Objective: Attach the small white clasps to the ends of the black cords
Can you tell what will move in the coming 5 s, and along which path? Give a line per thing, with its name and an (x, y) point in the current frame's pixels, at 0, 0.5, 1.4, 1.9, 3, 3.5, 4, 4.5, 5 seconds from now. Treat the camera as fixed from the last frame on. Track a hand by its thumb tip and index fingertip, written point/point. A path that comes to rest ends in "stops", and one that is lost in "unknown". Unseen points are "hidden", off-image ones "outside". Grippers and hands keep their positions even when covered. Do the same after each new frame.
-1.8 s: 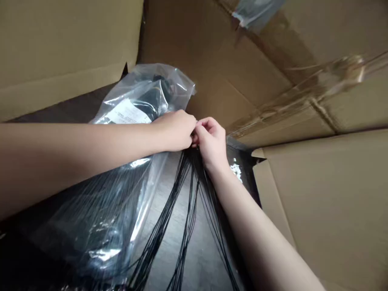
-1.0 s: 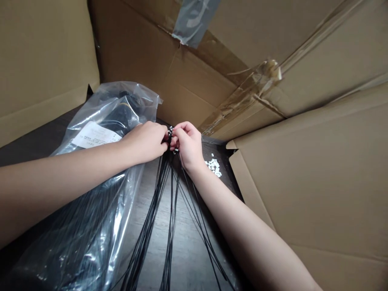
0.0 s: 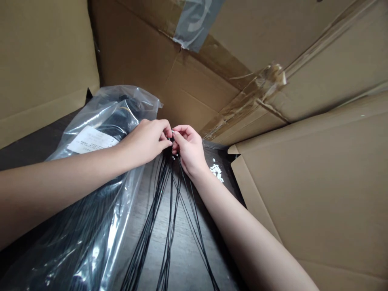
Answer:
bundle of black cords with white clasps: (170, 209) (170, 204) stops
left hand: (167, 140)/(169, 140) (167, 130)/(171, 134) (163, 133)/(165, 127) (164, 137)/(165, 131) (163, 138)/(163, 132) (163, 138)/(164, 132) (165, 138)/(164, 133) (165, 138)/(166, 137) (164, 138)/(170, 140)

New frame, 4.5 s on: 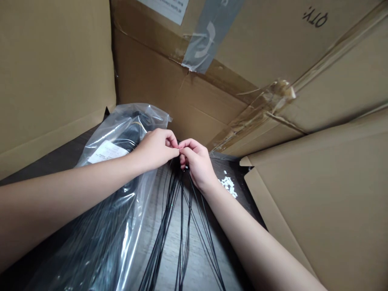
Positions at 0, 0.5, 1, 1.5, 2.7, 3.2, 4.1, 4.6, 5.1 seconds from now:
left hand: (176, 151)/(177, 150) (176, 151)/(181, 153) (178, 145)/(181, 143) (179, 150)/(180, 145) (180, 147)/(181, 146) (181, 147)/(179, 142) (181, 144)/(181, 140) (180, 144)/(182, 143) (179, 145)/(181, 140)
right hand: (179, 148)/(180, 148) (180, 146)/(177, 144) (181, 142)/(178, 140) (182, 142)/(179, 139) stops

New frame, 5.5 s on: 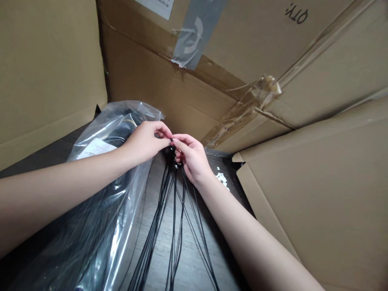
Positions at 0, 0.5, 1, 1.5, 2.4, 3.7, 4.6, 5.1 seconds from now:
left hand: (171, 141)/(173, 139) (171, 143)/(171, 141) (172, 146)/(173, 146) (172, 149)/(174, 149) (172, 153)/(172, 152) (173, 148)/(173, 147) (172, 149)/(175, 145) (173, 152)/(175, 149)

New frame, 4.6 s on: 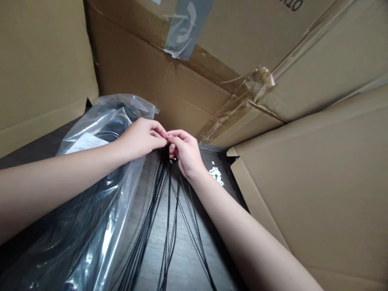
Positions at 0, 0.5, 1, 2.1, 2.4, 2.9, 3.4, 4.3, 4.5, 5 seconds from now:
bundle of black cords with white clasps: (169, 210) (169, 213) (169, 216) (169, 218) stops
left hand: (166, 143)/(168, 140) (166, 147)/(169, 143) (167, 148)/(168, 146) (167, 150)/(168, 149) stops
right hand: (168, 137)/(166, 136) (169, 138)/(166, 137) (169, 140)/(165, 138) (168, 142)/(164, 142) stops

